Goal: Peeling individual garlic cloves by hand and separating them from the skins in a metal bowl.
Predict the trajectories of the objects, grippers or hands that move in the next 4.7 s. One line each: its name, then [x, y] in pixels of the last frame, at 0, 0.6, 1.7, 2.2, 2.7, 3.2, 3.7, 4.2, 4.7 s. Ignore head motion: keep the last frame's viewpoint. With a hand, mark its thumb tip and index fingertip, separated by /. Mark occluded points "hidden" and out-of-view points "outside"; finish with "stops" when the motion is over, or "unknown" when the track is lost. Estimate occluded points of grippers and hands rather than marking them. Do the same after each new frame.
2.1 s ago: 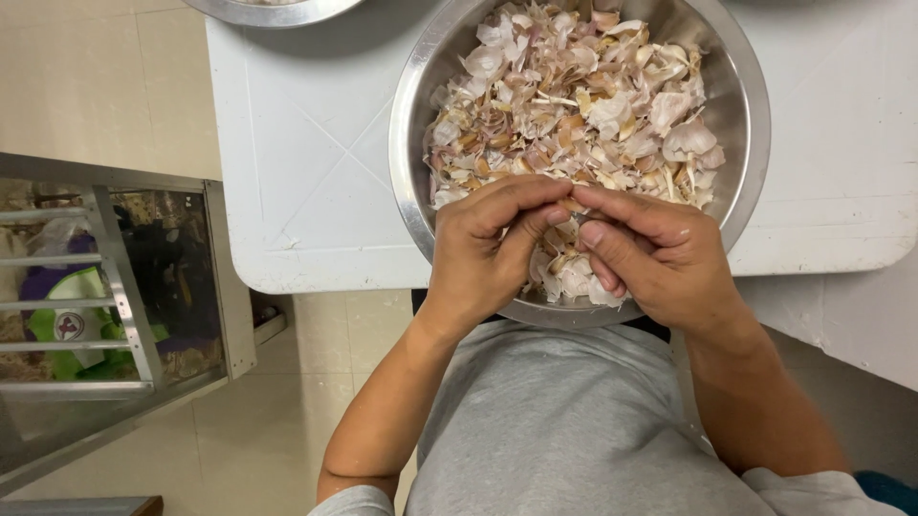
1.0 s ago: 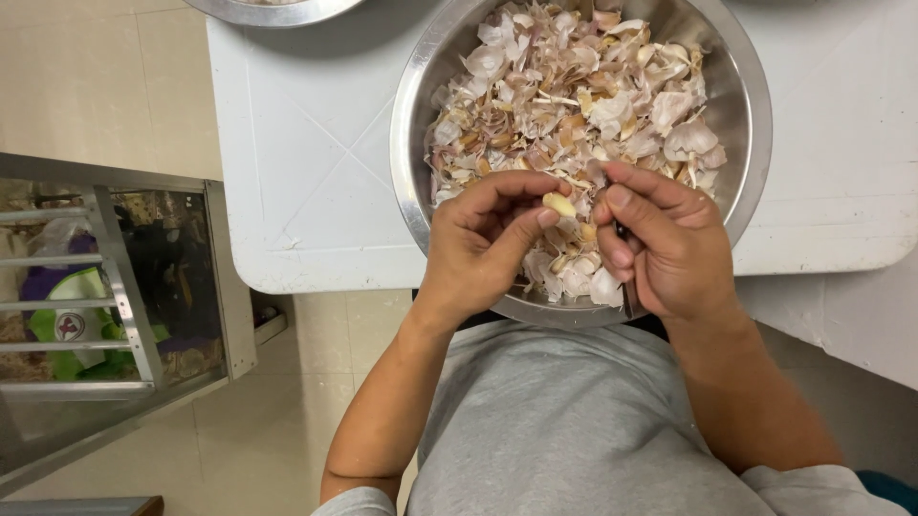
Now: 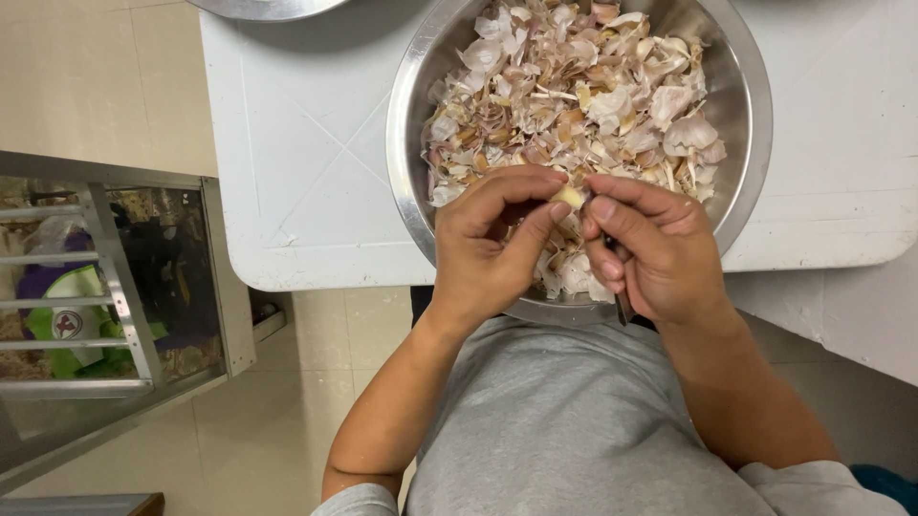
small metal knife: [610, 252] [619, 246] [603, 243] [637, 241] [608, 243] [617, 252] [612, 260] [639, 242] [610, 240]
garlic clove: [568, 196] [554, 187] [569, 205] [567, 194] [566, 197] [570, 200] [565, 192] [543, 187] [563, 191]
left hand: [564, 203]/[556, 186] [556, 193]/[537, 170] [570, 218]/[548, 179] [563, 208]/[568, 190] [566, 209]/[555, 181] [565, 206]/[561, 181] [560, 200]/[569, 183] [542, 197]/[539, 176] [567, 200]/[562, 181]
right hand: [598, 204]/[589, 171] [602, 199]/[590, 166] [590, 215]/[576, 187] [616, 198]/[611, 153] [590, 223]/[576, 180] [610, 205]/[600, 174] [589, 217]/[583, 170] [616, 202]/[609, 159] [590, 215]/[578, 179]

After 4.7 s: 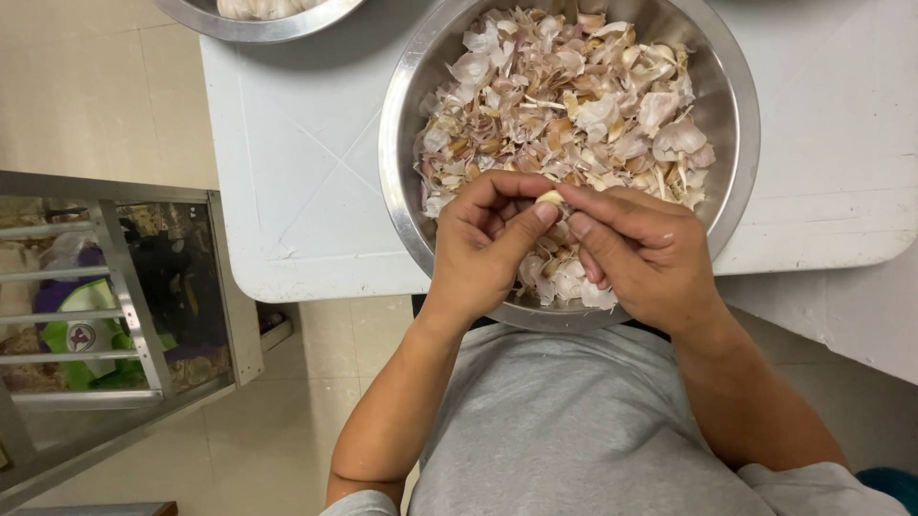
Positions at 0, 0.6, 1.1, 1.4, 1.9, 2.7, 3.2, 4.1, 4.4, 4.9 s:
small metal knife: [597, 247] [595, 244] [608, 248] [591, 248] [588, 250] [601, 253] [617, 253] [604, 245] [662, 265] [712, 258]
garlic clove: [549, 199] [554, 206] [547, 207] [552, 211] [552, 207] [561, 204] [546, 211] [569, 205] [558, 135] hidden
left hand: [553, 208]/[548, 189] [561, 215]/[552, 200] [549, 215]/[546, 196] [551, 216]/[551, 204] [547, 214]/[550, 196] [564, 219]/[552, 203] [548, 213]/[544, 186] [565, 209]/[570, 197] [566, 147]/[564, 146] outside/[565, 14]
right hand: [577, 222]/[563, 187] [577, 224]/[568, 189] [587, 225]/[576, 181] [572, 227]/[557, 193] [572, 231]/[560, 192] [588, 231]/[575, 195] [597, 227]/[583, 193] [592, 217]/[578, 186] [646, 207]/[634, 178] [705, 210]/[696, 177]

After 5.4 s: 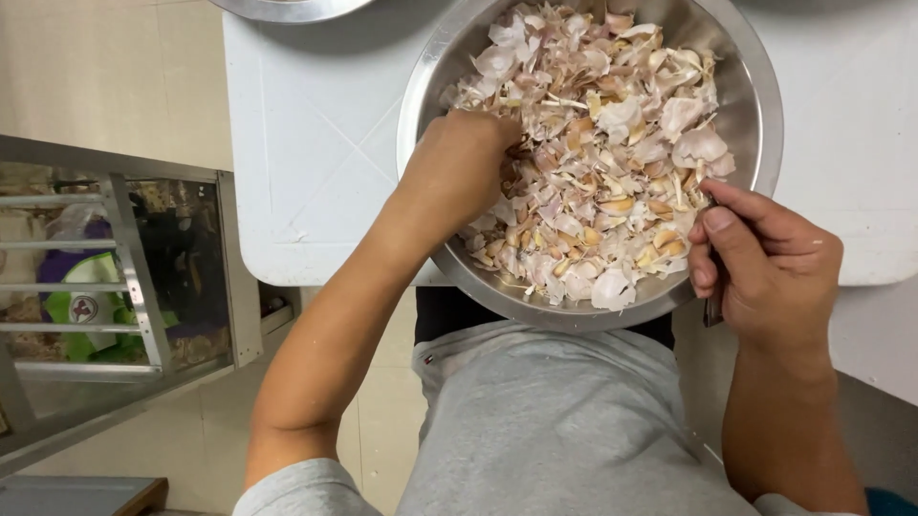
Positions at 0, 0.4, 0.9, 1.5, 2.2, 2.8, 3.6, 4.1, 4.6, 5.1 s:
small metal knife: [713, 261] [704, 258] [612, 254] [614, 258] [624, 254] [610, 260] [613, 273] [610, 270] [662, 241] [612, 264]
left hand: [466, 163]/[495, 168] [478, 156]/[511, 153] [577, 216]/[586, 191] [579, 228]/[580, 199] [576, 214]/[571, 179] [572, 217]/[557, 200] [567, 224]/[555, 212] [564, 211]/[563, 172] [563, 228]/[555, 172] [571, 222]/[563, 196]
right hand: [712, 213]/[706, 182] [699, 212]/[694, 182] [595, 231]/[588, 186] [596, 237]/[591, 191] [616, 203]/[607, 175] [592, 224]/[582, 192] [607, 225]/[592, 192] [595, 227]/[584, 201] [645, 197]/[646, 145] [596, 231]/[585, 188]

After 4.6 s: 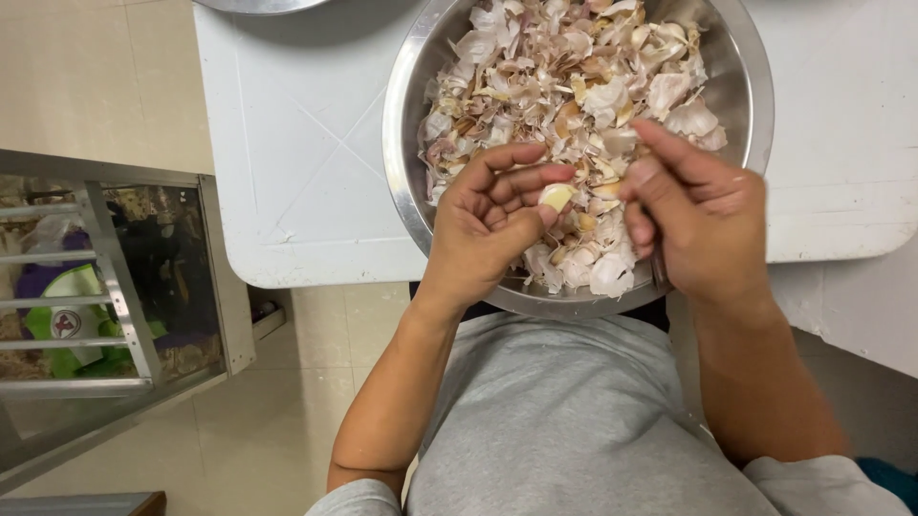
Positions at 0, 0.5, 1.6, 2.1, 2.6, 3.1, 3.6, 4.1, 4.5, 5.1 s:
small metal knife: [654, 222] [605, 248] [606, 266] [613, 265] [607, 263] [627, 242] [609, 248] [631, 242] [599, 247] [597, 253]
left hand: [553, 214]/[542, 156] [561, 207]/[552, 181] [561, 216]/[568, 228] [558, 208]/[555, 193] [559, 207]/[555, 171] [556, 208]/[551, 171] [570, 215]/[566, 184] [549, 205]/[560, 183] [554, 204]/[555, 174] [567, 221]/[555, 187]
right hand: [635, 178]/[633, 125] [587, 215]/[574, 172] [597, 218]/[573, 189] [607, 215]/[587, 187] [600, 214]/[586, 183] [600, 212]/[599, 155] [586, 218]/[575, 180] [612, 190]/[599, 163] [581, 221]/[576, 174] [580, 219]/[572, 182]

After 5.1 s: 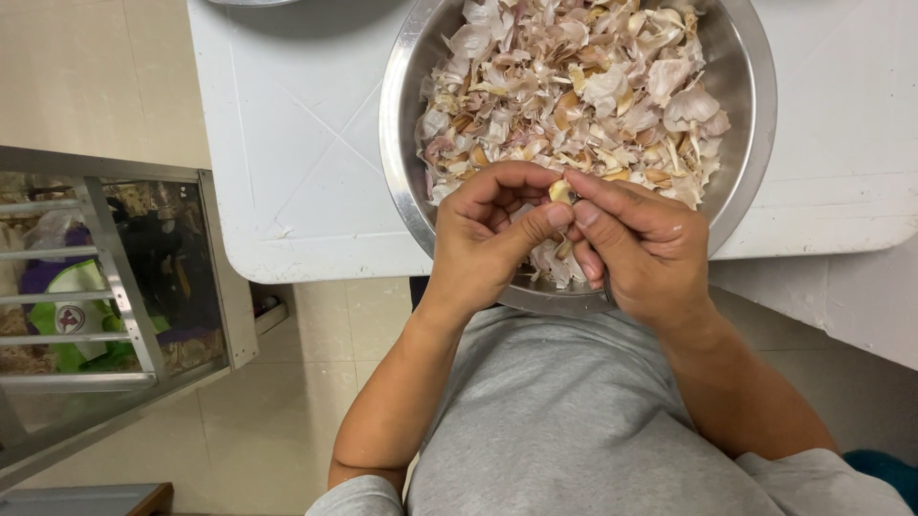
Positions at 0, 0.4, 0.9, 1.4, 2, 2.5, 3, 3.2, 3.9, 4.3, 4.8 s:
small metal knife: [597, 247] [594, 247] [602, 251] [615, 241] [607, 248] [621, 245] [625, 243] [659, 219] [698, 229] [702, 224] [693, 229]
left hand: [566, 213]/[554, 179] [564, 211]/[550, 180] [567, 215]/[548, 183] [553, 198]/[543, 172] [558, 196]/[551, 163] [560, 212]/[550, 167] [573, 220]/[564, 174] [554, 210]/[559, 167] outside [498, 69]/[518, 73] [459, 149]/[476, 160]
right hand: [579, 212]/[571, 173] [577, 219]/[571, 175] [583, 208]/[570, 174] [598, 193]/[598, 136] [589, 205]/[578, 170] [608, 203]/[598, 167] [617, 199]/[605, 167] [647, 157]/[648, 114] [684, 183]/[683, 138] [695, 174]/[690, 139] [686, 175]/[680, 143]

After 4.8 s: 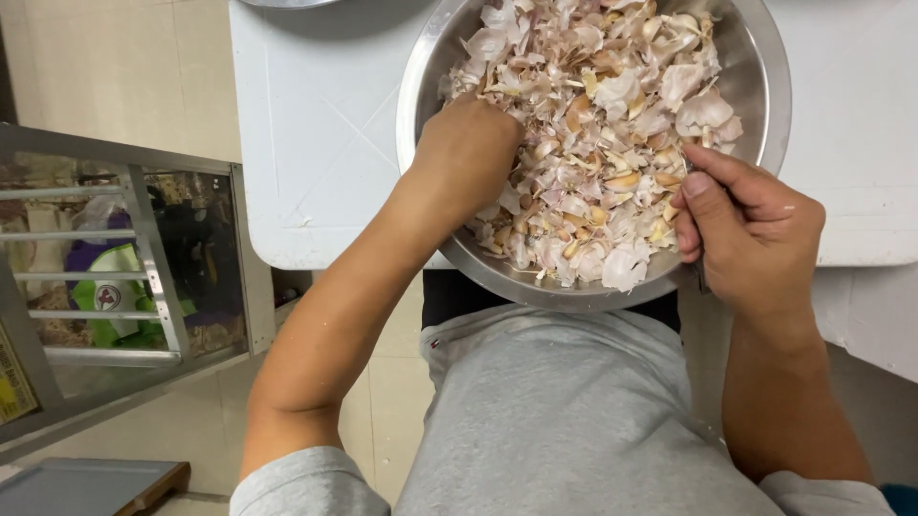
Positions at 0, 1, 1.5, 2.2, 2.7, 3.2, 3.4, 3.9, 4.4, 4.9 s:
small metal knife: [697, 232] [612, 211] [609, 211] [618, 225] [612, 222] [613, 224] [616, 227] [625, 243] [612, 240] [611, 237]
garlic clove: hidden [566, 160] [574, 163] [570, 157] [573, 166] [574, 167] [575, 171] [582, 176] [574, 173] [574, 176]
left hand: [472, 147]/[489, 158] [565, 166]/[571, 138] [575, 176]/[566, 144] [574, 179]/[566, 141] [576, 176]/[569, 148] [583, 181]/[571, 155] [586, 182]/[572, 159] [579, 180]/[583, 170] [573, 172]/[572, 158] [573, 176]/[573, 165]
right hand: [692, 178]/[687, 146] [594, 175]/[581, 141] [591, 177]/[579, 147] [601, 180]/[591, 147] [595, 182]/[583, 151] [597, 183]/[583, 151] [597, 186]/[583, 154] [612, 188]/[595, 165] [598, 196]/[587, 159] [598, 197]/[589, 162]

